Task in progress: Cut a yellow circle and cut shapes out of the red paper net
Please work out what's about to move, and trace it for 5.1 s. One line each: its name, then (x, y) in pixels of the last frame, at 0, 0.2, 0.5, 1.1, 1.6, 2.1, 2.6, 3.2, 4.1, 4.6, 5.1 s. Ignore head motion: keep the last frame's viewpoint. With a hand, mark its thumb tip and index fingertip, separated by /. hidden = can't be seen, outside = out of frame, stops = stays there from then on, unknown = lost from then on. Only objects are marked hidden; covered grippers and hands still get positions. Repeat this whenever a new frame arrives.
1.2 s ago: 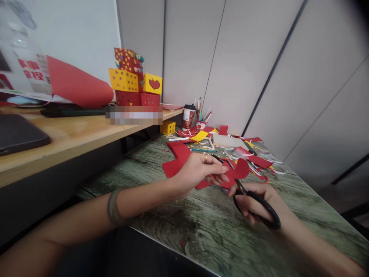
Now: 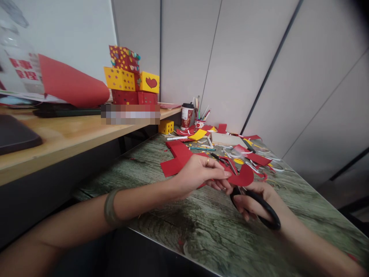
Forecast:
red paper heart cutout: (241, 177) (241, 177) (237, 178) (228, 175) (228, 176) (229, 178) (226, 177) (223, 174) (220, 169) stops
left hand: (233, 176)/(229, 180) (232, 174)/(229, 178) (230, 170)/(227, 172) (224, 164)/(221, 167) (228, 166)/(222, 168) (230, 169)/(223, 172) (228, 167)/(221, 168) (226, 163)/(221, 162) (223, 167)/(225, 168) (229, 171)/(228, 174) (230, 170)/(230, 172)
right hand: (231, 199)/(230, 200) (232, 199)/(229, 197) (234, 201)/(233, 199) (231, 193)/(238, 200) (231, 194)/(236, 199) (233, 194)/(240, 203) (234, 195)/(241, 202) (234, 195)/(237, 199) (229, 192)/(232, 198) (228, 194)/(227, 195) (232, 193)/(234, 198)

